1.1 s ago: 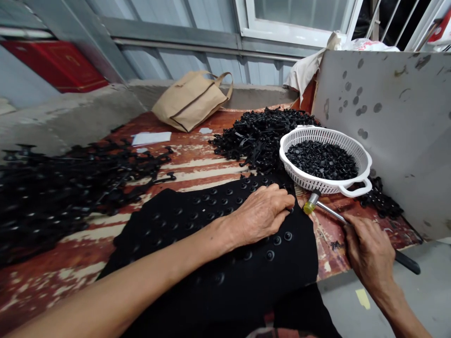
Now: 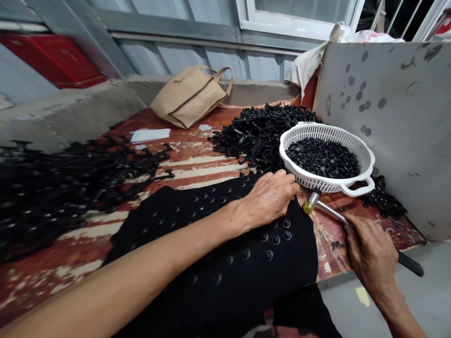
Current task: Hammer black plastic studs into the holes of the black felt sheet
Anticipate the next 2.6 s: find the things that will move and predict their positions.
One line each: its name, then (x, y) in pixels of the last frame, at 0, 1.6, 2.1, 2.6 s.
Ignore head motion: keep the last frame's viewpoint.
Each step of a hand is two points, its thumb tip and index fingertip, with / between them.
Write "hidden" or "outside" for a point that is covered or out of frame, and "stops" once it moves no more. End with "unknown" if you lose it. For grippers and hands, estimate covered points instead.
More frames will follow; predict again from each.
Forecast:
left hand: (290, 194)/(289, 200) (167, 214)/(168, 222) (91, 304)/(92, 318) (149, 232)/(160, 238)

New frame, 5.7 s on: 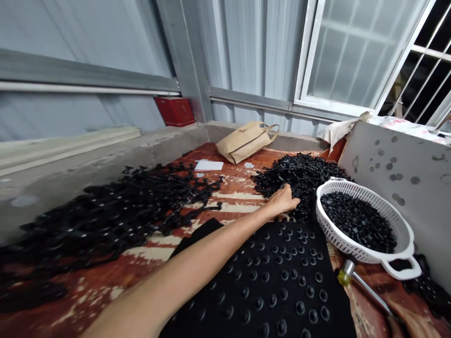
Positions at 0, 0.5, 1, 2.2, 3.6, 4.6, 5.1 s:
small mallet with yellow and black head: hidden hidden (425, 329) outside outside hidden hidden
black plastic branched strap: hidden (267, 201) (288, 298) outside outside outside outside
black plastic branched strap: hidden hidden hidden (395, 337) (377, 302) stops
left hand: (298, 201)/(293, 197) (273, 194)/(271, 190) (309, 291)/(301, 267) outside outside outside outside

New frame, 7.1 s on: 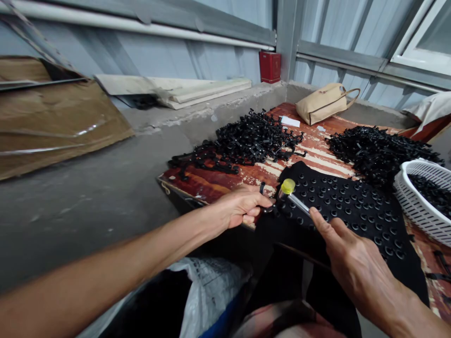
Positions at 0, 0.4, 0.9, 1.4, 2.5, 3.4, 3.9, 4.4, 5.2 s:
small mallet with yellow and black head: (309, 212) (339, 202) (359, 230) (351, 230) (349, 233) (323, 221) (334, 216) (330, 216) (371, 244)
black plastic branched strap: (266, 201) (266, 196) (267, 212) (266, 213) (266, 213) (266, 209) (266, 210) (265, 212) (279, 249)
left hand: (279, 206)/(268, 198) (279, 200)/(269, 195) (286, 208)/(274, 202) (283, 209)/(271, 206) (281, 208)/(274, 206) (283, 209)/(276, 201) (285, 210)/(274, 204) (285, 210)/(275, 204) (291, 219)/(277, 233)
right hand: (340, 246)/(314, 208) (353, 241)/(343, 205) (369, 261)/(366, 227) (366, 263)/(360, 229) (364, 263)/(358, 230) (347, 257)/(330, 221) (355, 258)/(341, 218) (353, 255)/(336, 219) (383, 290)/(385, 251)

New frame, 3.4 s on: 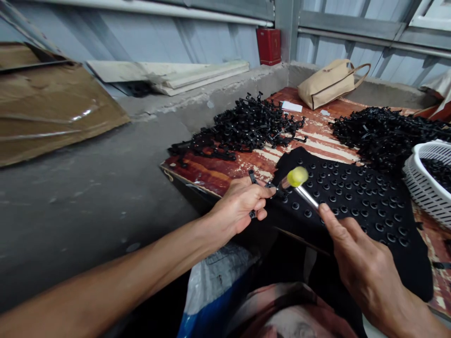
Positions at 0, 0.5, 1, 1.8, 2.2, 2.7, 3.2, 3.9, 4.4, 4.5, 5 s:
small mallet with yellow and black head: (316, 206) (326, 200) (323, 200) (368, 230) (373, 241) (368, 242) (363, 243) (326, 216) (327, 218) (346, 213) (353, 229)
black plastic branched strap: (258, 193) (257, 194) (256, 196) (267, 232) (280, 225) (282, 223) stops
left hand: (276, 194)/(268, 186) (277, 195)/(265, 188) (278, 195)/(267, 189) (280, 203)/(266, 217) (290, 202)/(276, 218) (287, 200)/(276, 218) (286, 202)/(277, 218) (281, 204)/(277, 216) (281, 203)/(277, 217) stops
right hand: (340, 243)/(322, 205) (348, 244)/(331, 201) (347, 241)/(326, 202) (378, 277)/(380, 237) (381, 285)/(383, 246) (377, 284)/(377, 247) (375, 287)/(374, 248) (357, 258)/(340, 215) (364, 262)/(349, 219) (366, 260)/(357, 220) (369, 272)/(368, 233)

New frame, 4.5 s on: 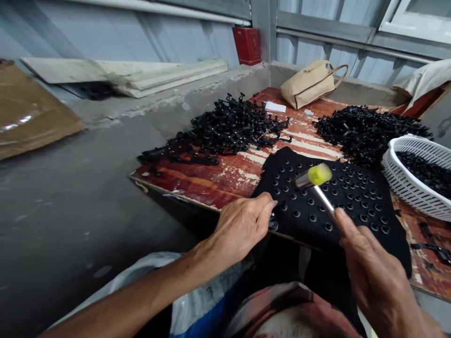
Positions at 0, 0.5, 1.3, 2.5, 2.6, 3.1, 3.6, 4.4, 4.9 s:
small mallet with yellow and black head: (330, 208) (338, 223) (325, 217) (332, 220) (330, 219) (328, 220) (326, 222) (316, 212) (323, 210)
black plastic branched strap: (273, 223) (273, 224) (273, 224) (274, 225) (274, 225) (276, 225) (276, 227) (281, 227) (283, 227)
right hand: (351, 251)/(340, 214) (355, 261)/(351, 225) (344, 255)/(334, 220) (351, 255)/(346, 221) (349, 256)/(343, 221) (347, 258)/(340, 222) (346, 258)/(337, 222) (341, 251)/(324, 213) (344, 255)/(330, 210)

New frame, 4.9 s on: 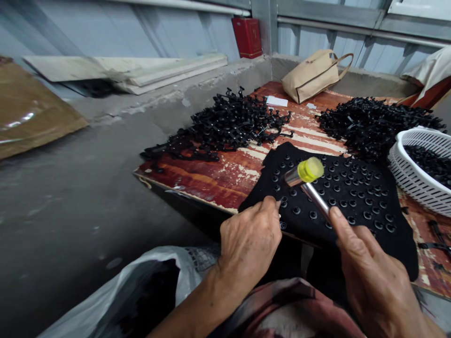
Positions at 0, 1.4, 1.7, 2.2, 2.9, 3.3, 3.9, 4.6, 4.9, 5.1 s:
small mallet with yellow and black head: (323, 207) (328, 230) (346, 249) (338, 252) (362, 263) (360, 264) (358, 264) (347, 250) (342, 224) (329, 219)
black plastic branched strap: (283, 223) (297, 262) (294, 258) (300, 256) (304, 241) (304, 240) (303, 241) stops
left hand: (272, 206)/(270, 216) (283, 234)/(283, 224) (272, 222)/(265, 213) (295, 234)/(289, 245) (297, 220)/(289, 238) (297, 220)/(288, 238) (296, 221)/(286, 238) (296, 221)/(286, 239) (295, 220)/(280, 238) (297, 220)/(282, 239)
right hand: (346, 254)/(330, 207) (318, 253)/(315, 260) (328, 263)/(323, 264) (328, 269)/(318, 258) (350, 279)/(339, 282) (348, 280)/(339, 282) (349, 284)/(342, 276) (348, 280)/(342, 257) (352, 275)/(361, 227) (351, 273)/(343, 223)

